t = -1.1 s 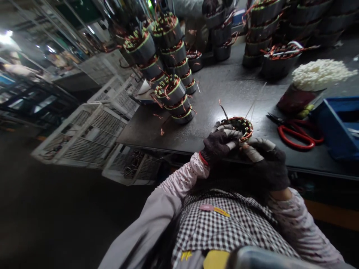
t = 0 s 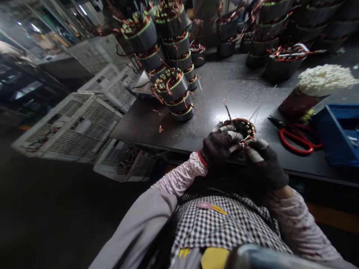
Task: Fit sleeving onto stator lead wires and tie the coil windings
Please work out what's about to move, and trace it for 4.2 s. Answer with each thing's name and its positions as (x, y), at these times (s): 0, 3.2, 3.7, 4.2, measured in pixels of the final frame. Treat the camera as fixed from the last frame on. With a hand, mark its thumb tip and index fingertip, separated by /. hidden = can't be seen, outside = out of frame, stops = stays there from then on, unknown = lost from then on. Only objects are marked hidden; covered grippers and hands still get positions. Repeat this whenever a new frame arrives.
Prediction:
copper-wound stator: (240, 133) (249, 104) stops
copper-wound stator: (171, 85) (172, 80) (226, 133) (235, 135)
red-handled scissors: (292, 134) hidden (277, 129) (294, 136)
left hand: (240, 143)/(242, 137) (181, 97)/(170, 89) (234, 147)/(232, 137) (215, 138)/(220, 125)

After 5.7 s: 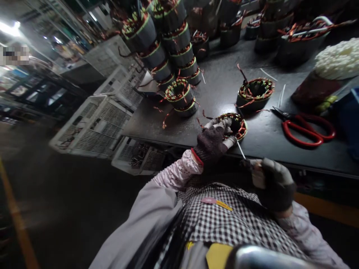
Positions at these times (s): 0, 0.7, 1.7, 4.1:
white insulating sleeve: (241, 150) (254, 114) hidden hidden
left hand: (232, 137)/(234, 126) (236, 137)/(238, 135) (247, 145)/(246, 142) (243, 133)/(244, 131)
right hand: (249, 168)/(247, 162) (240, 141)/(241, 139) (247, 115)/(253, 118) (250, 139)/(254, 140)

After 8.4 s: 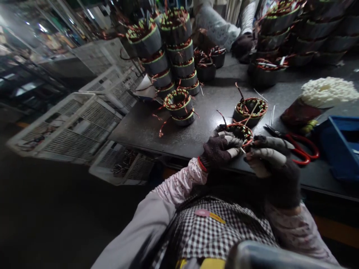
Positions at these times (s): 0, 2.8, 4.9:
copper-wound stator: (238, 138) (237, 145) (260, 87)
copper-wound stator: (179, 104) (179, 104) (234, 139)
red-handled scissors: (294, 146) (281, 161) hidden
left hand: (238, 148)/(242, 145) (237, 160)/(231, 135) (255, 159)/(251, 140)
right hand: (245, 150)/(244, 150) (275, 158)/(275, 155) unknown

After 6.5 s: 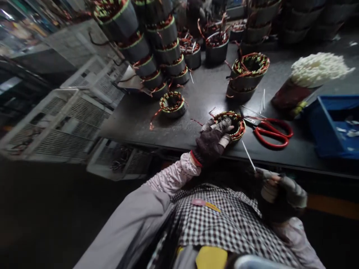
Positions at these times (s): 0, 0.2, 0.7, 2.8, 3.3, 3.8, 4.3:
white insulating sleeve: hidden (242, 152) (250, 122) (264, 126) (264, 113) (260, 112) (256, 112)
left hand: (231, 137)/(234, 128) (231, 135)/(232, 127) (233, 137)/(236, 135) (220, 140)/(224, 132) (226, 146)/(234, 143) (231, 137)/(234, 136) (229, 135)/(233, 129)

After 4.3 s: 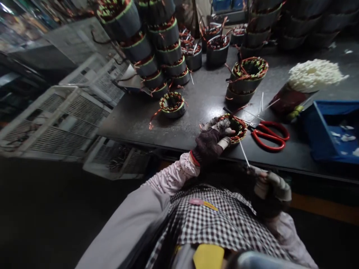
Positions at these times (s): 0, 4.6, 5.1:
white insulating sleeve: (245, 154) (248, 94) (247, 95)
left hand: (227, 137)/(231, 131) (227, 131)/(228, 123) (228, 132)/(232, 125)
right hand: (257, 176)/(257, 179) (247, 167)/(245, 164) unknown

